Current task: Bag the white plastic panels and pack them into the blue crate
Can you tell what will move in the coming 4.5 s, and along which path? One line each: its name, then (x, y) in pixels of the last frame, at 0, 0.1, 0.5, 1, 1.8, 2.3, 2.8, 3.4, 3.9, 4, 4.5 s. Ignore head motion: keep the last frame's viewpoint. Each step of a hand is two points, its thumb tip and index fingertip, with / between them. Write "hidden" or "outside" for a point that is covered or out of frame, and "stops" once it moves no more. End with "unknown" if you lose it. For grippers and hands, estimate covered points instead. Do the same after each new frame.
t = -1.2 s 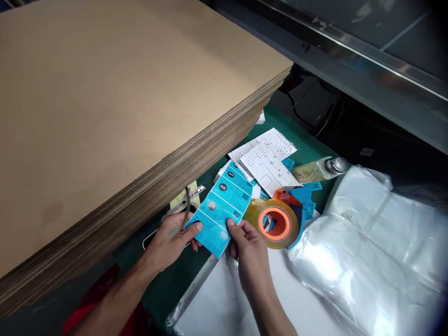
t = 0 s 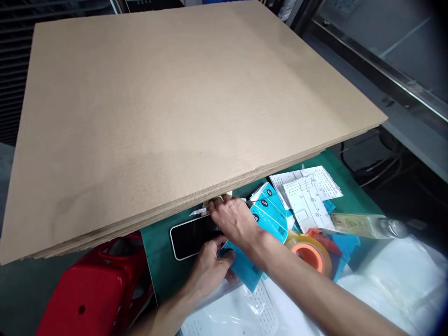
long blue label strip: (253, 247) (255, 248) (250, 262) (248, 243) (281, 273) (265, 278) (235, 279) (219, 292) (221, 291) (222, 290) (225, 287)
cream utility knife: (204, 210) (205, 210) (209, 210) (266, 277) (298, 328) outside (284, 333) (224, 289) (228, 299) (232, 303) (252, 330)
bagged white plastic panel: (231, 315) (231, 315) (231, 315) (231, 315) (231, 315) outside outside stops
left hand: (236, 250)/(238, 244) (235, 250)/(236, 245) (232, 248)/(235, 258) (231, 249)/(232, 267) (249, 304)/(249, 317) (220, 283)/(215, 292) (196, 297)/(202, 284) (188, 298)/(197, 289) (189, 298)/(198, 288) stops
right hand: (221, 209)/(215, 209) (221, 208)/(216, 208) (223, 212)/(219, 209) (286, 315)/(278, 282) outside/(288, 332) outside unknown

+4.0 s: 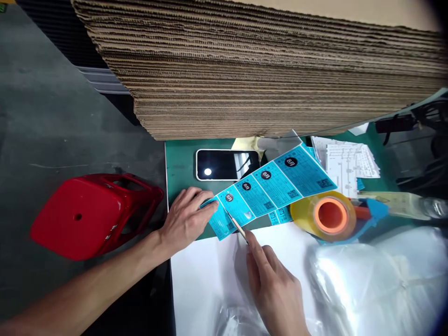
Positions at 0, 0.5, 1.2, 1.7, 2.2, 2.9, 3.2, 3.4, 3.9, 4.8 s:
long blue label strip: (269, 189) (269, 190) (256, 193) (253, 193) (253, 194) (252, 193) (253, 188) stops
cream utility knife: (242, 233) (258, 258) (247, 224) (237, 215) (242, 223) (262, 253) (277, 257) (271, 232) (244, 210) (252, 221)
left hand: (210, 209)/(219, 205) (211, 210)/(220, 204) (213, 226)/(226, 216) (209, 218)/(223, 213) (211, 219)/(224, 213) (211, 221)/(222, 215) (224, 221)/(234, 201) (225, 229)/(232, 206) (220, 226)/(232, 208) (220, 223)/(230, 207)
right hand: (251, 257)/(249, 233) (270, 286)/(266, 258) (254, 242)/(251, 219) (242, 233)/(242, 212) (253, 246)/(249, 221) (276, 282)/(271, 254) (286, 288)/(287, 257) (279, 259)/(278, 230) (253, 229)/(250, 207) (264, 243)/(260, 220)

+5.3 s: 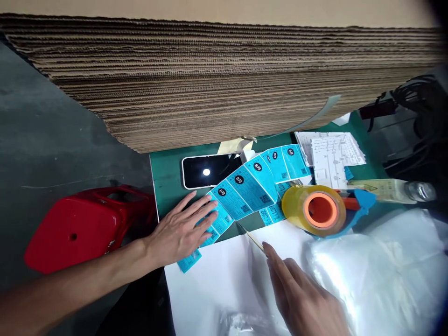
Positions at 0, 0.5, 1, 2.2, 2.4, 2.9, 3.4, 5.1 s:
long blue label strip: (240, 192) (243, 192) (244, 196) (245, 194) (245, 194) (245, 194) (255, 190) hidden
cream utility knife: (259, 246) (305, 252) (283, 202) (231, 219) (232, 219) (244, 236) (255, 256) (302, 276)
cut-off blue label piece: hidden hidden hidden hidden hidden hidden (150, 242) (302, 154)
left hand: (209, 233)/(219, 215) (230, 235)/(232, 211) (231, 242)/(243, 217) (216, 235)/(226, 218) (217, 235)/(226, 218) (215, 234)/(225, 218) (215, 234)/(225, 218) (320, 133)/(299, 145)
right hand: (279, 277)/(270, 247) (310, 267)/(310, 252) (265, 210)/(266, 229) (235, 232)/(236, 218) (236, 232)/(236, 217) (250, 253)/(248, 239) (264, 281)/(263, 260) unknown

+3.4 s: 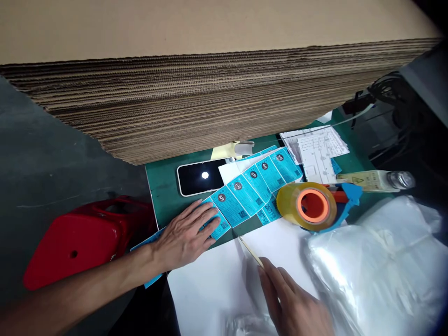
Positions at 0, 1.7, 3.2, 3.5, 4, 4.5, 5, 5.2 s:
long blue label strip: (249, 191) hidden (290, 184) stops
cream utility knife: (255, 257) (301, 271) stops
cut-off blue label piece: (150, 252) (285, 157) (289, 283) (314, 308) (383, 293) (359, 275) (341, 248) (364, 265)
small blue sticker: hidden hidden (384, 211) (375, 204) (391, 209) (413, 222) (436, 256) outside
left hand: (213, 238)/(222, 221) (298, 137)/(283, 148) (334, 261)/(300, 246) (353, 283)/(308, 266) (422, 267)/(404, 230) (384, 259)/(366, 245) (386, 250)/(394, 233) (409, 247)/(420, 226)

